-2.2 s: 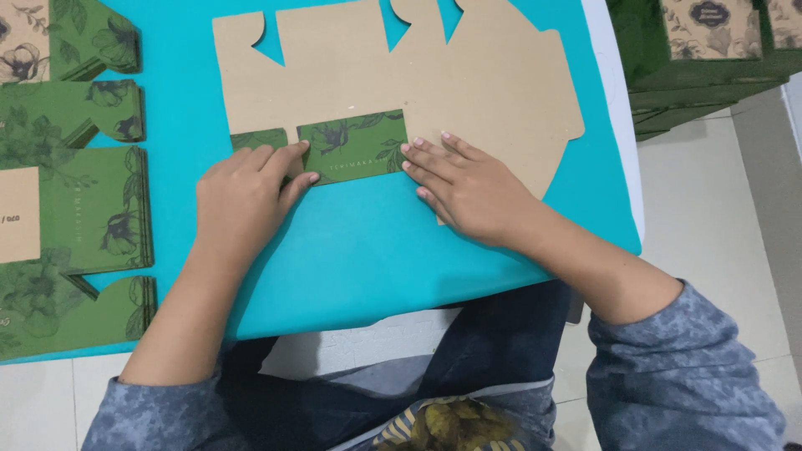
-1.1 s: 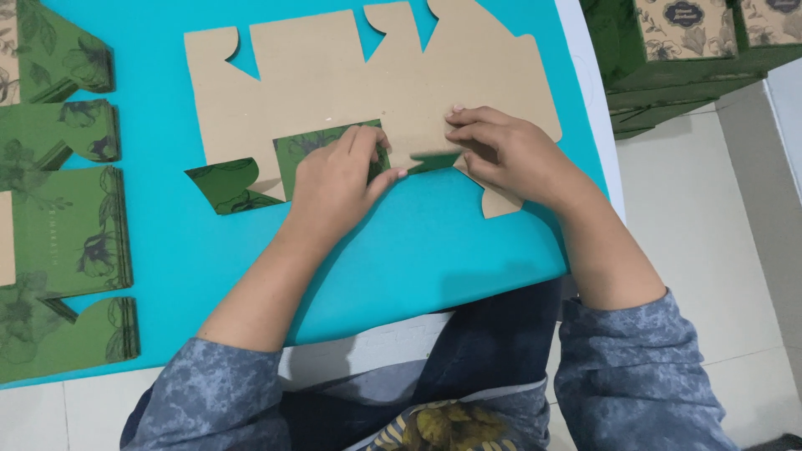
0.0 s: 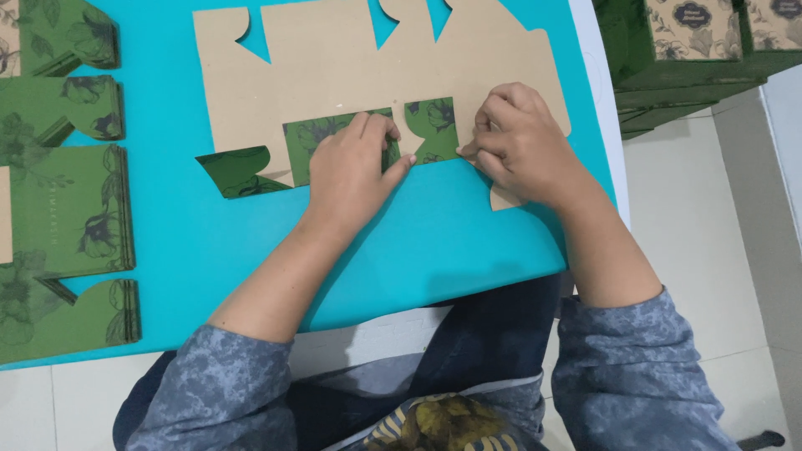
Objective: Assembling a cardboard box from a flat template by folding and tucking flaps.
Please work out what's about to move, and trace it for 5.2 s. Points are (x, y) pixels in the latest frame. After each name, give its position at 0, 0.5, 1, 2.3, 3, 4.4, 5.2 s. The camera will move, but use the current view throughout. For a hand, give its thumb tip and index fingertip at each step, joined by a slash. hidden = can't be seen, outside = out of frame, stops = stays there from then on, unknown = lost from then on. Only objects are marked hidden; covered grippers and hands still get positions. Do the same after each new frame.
green floral cardboard box template with brown inside: (380, 93) (370, 93) (363, 84) (363, 83) (354, 96) (352, 81) (365, 95)
left hand: (404, 161)/(389, 137) (430, 185)/(432, 147) (400, 167)/(395, 150) (453, 194)/(449, 145) (356, 222)/(318, 176) (317, 249)/(331, 225) (401, 321)/(386, 262)
right hand: (473, 145)/(474, 157) (534, 142)/(493, 109) (526, 179)/(505, 149) (537, 149)/(528, 131) (420, 262)/(406, 223) (348, 301)/(333, 254) (436, 211)/(417, 187)

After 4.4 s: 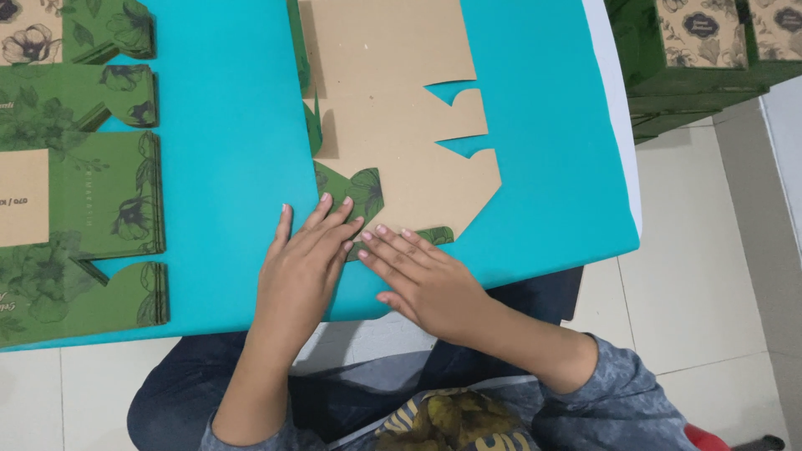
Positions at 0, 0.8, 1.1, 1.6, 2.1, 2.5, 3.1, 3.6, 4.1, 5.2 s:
green floral cardboard box template with brown inside: (391, 83) (403, 97) (426, 137) (431, 143) (431, 139) (430, 139) (429, 138) (428, 131) stops
left hand: (348, 245)/(362, 222) (425, 318)/(415, 260) (335, 304)/(319, 268) (286, 219)/(290, 182) (290, 190)/(282, 154) (287, 187)/(279, 147) (354, 212)/(353, 185) (371, 214)/(359, 185) (373, 183)/(347, 187) (381, 176)/(383, 164)
right hand: (376, 296)/(362, 249) (464, 212)/(447, 188) (472, 238)/(445, 199) (433, 224)/(426, 208) (352, 167)/(350, 115) (326, 231)/(304, 196) (429, 170)/(411, 157) (437, 164)/(415, 153) (406, 240)/(389, 201) (537, 199)/(519, 168)

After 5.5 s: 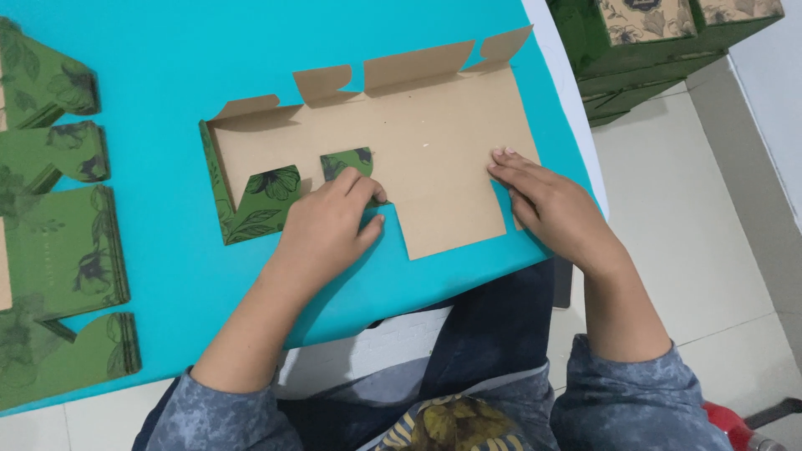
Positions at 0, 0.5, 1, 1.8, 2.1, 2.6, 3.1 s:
green floral cardboard box template with brown inside: (376, 147) (369, 143) (373, 143) (368, 141) (358, 148) (345, 151) (338, 151)
left hand: (376, 218)/(374, 199) (384, 198)/(369, 194) (385, 184)/(388, 165) (391, 186)/(385, 163) (416, 191)/(412, 170) (471, 196)/(459, 165) (481, 216)/(481, 173)
right hand: (516, 193)/(491, 168) (499, 177)/(489, 154) (429, 198)/(417, 182) (441, 199)/(433, 177) (530, 181)/(517, 160) (548, 193)/(534, 168) (524, 159)/(535, 163)

